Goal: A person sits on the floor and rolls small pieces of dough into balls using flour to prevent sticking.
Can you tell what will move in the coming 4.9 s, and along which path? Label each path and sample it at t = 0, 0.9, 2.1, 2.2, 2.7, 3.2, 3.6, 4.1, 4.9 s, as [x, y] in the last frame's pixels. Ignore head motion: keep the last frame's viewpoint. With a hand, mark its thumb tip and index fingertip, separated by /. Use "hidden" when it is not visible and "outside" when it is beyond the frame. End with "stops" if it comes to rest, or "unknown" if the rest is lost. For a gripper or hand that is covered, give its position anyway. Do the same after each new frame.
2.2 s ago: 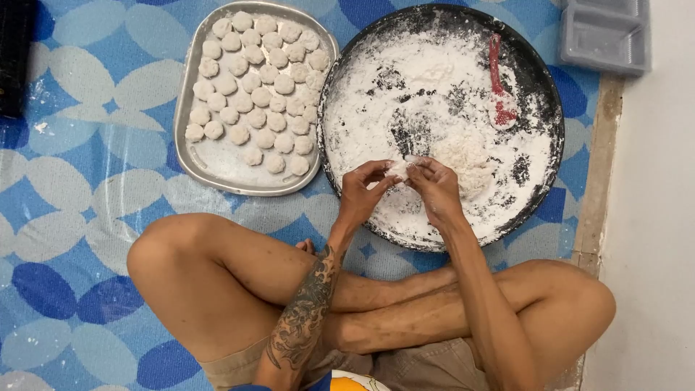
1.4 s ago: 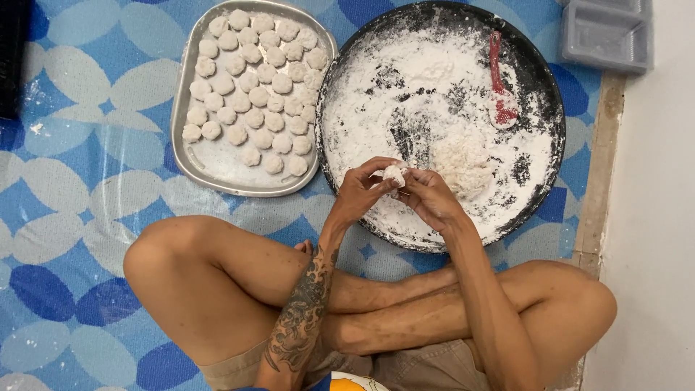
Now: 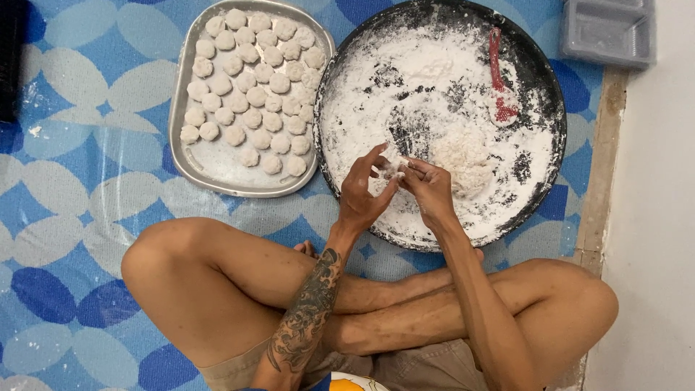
left hand: [394, 177]/[383, 145] [401, 178]/[394, 158] [384, 171]/[381, 158] [385, 172]/[382, 159] [391, 174]/[393, 161] [393, 173]/[388, 164] [394, 174]/[391, 158] [401, 189]/[392, 151] [394, 177]/[398, 160]

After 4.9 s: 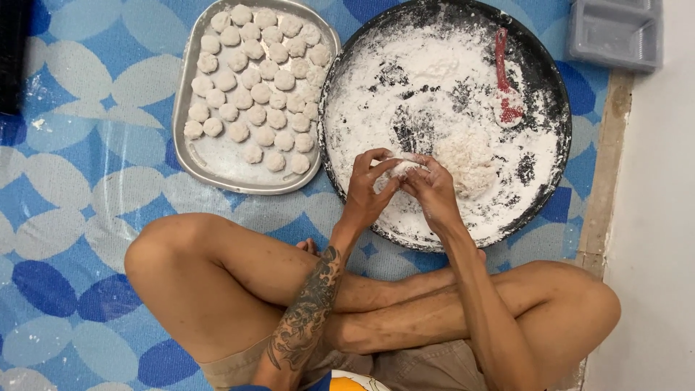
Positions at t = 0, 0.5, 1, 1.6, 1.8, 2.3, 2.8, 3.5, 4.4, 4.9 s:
left hand: [397, 176]/[401, 159] [391, 178]/[387, 152] [392, 171]/[393, 161] [391, 171]/[381, 151] [384, 166]/[383, 158] [393, 170]/[392, 155] [391, 171]/[394, 163] [391, 173]/[395, 164] [398, 185]/[398, 159] [393, 178]/[391, 164]
right hand: [408, 172]/[407, 158] [403, 173]/[406, 164] [399, 171]/[408, 158] [393, 186]/[400, 168] [402, 173]/[412, 168] [404, 166]/[406, 166] [403, 170]/[407, 161] [406, 169]/[409, 159] [411, 168]/[416, 160] [396, 180]/[404, 159]

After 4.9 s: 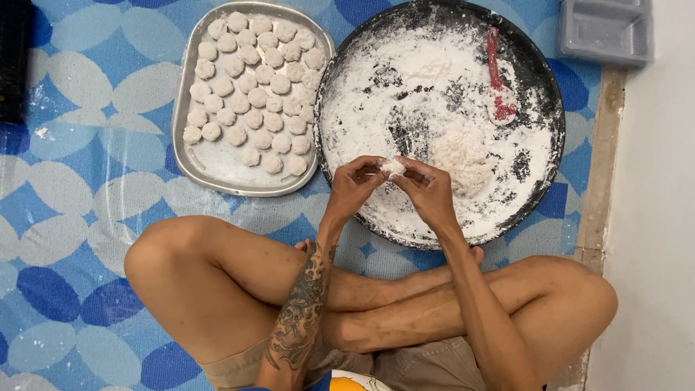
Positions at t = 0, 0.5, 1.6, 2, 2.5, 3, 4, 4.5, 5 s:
small white dough ball: [393, 167] [392, 168] [393, 173] [398, 170] [398, 170] [391, 173] [452, 101] [458, 81] [447, 92]
left hand: [388, 176]/[386, 162] [390, 176]/[385, 158] [395, 180]/[381, 162] [399, 180]/[387, 153] [394, 181]/[390, 153] [389, 176]/[393, 162] [381, 156]/[374, 138] [370, 148]/[367, 129] [325, 161]/[316, 124]
right hand: [391, 178]/[398, 157] [397, 173]/[394, 162] [393, 176]/[394, 163] [403, 170]/[403, 160] [403, 171]/[400, 151] [423, 174]/[412, 146] [450, 100]/[464, 91] [457, 78]/[462, 70] [438, 103]/[449, 91]

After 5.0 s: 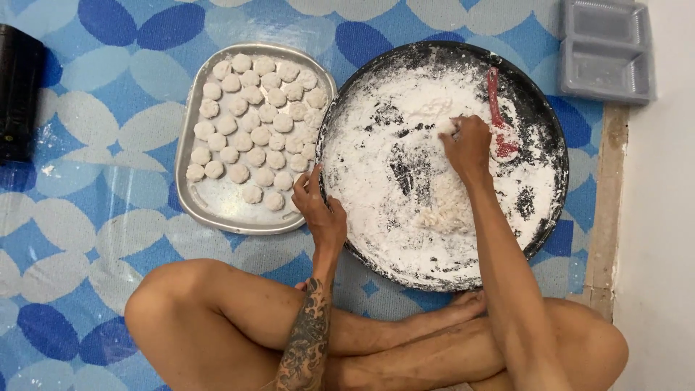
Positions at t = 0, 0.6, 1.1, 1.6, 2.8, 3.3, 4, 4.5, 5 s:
small white dough ball: [447, 128] [405, 131] [399, 112] [374, 108] [414, 213] [420, 219] [413, 196] [398, 158] [390, 125]
left hand: [326, 200]/[316, 166] [336, 198]/[326, 178] [348, 195]/[352, 186] [366, 198]/[363, 196] [373, 211]/[374, 209] [396, 219]/[390, 218] [379, 220]/[373, 221] [363, 201]/[354, 186] [371, 201]/[364, 185]
right hand: [438, 139]/[450, 128] [402, 140]/[408, 129] [392, 121]/[398, 106] [369, 114]/[371, 104] [414, 214]/[418, 204] [424, 219]/[428, 214] [421, 205]/[421, 197] [394, 165]/[404, 153] [388, 130]/[394, 123]

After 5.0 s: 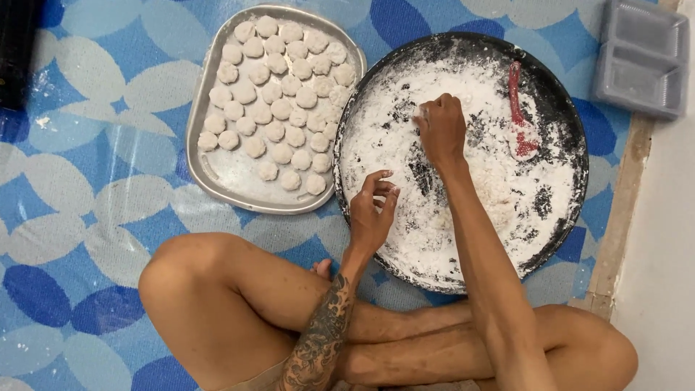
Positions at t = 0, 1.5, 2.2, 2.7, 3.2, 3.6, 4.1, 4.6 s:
small white dough ball: [418, 113] [426, 135] [425, 143] [414, 208] [422, 215] [420, 210] [423, 204] [424, 210]
left hand: [395, 190]/[390, 173] [394, 191]/[390, 174] [392, 186]/[388, 173] [413, 209]/[410, 198] [417, 219]/[410, 192] [417, 213]/[416, 200] [420, 218]/[413, 193] [421, 213]/[419, 202]
right hand: [416, 118]/[422, 111] [424, 143]/[427, 132] [416, 157]/[426, 133] [410, 230]/[429, 186] [413, 228]/[424, 203] [413, 222]/[424, 208] [425, 211]/[435, 200] [418, 212]/[425, 204]

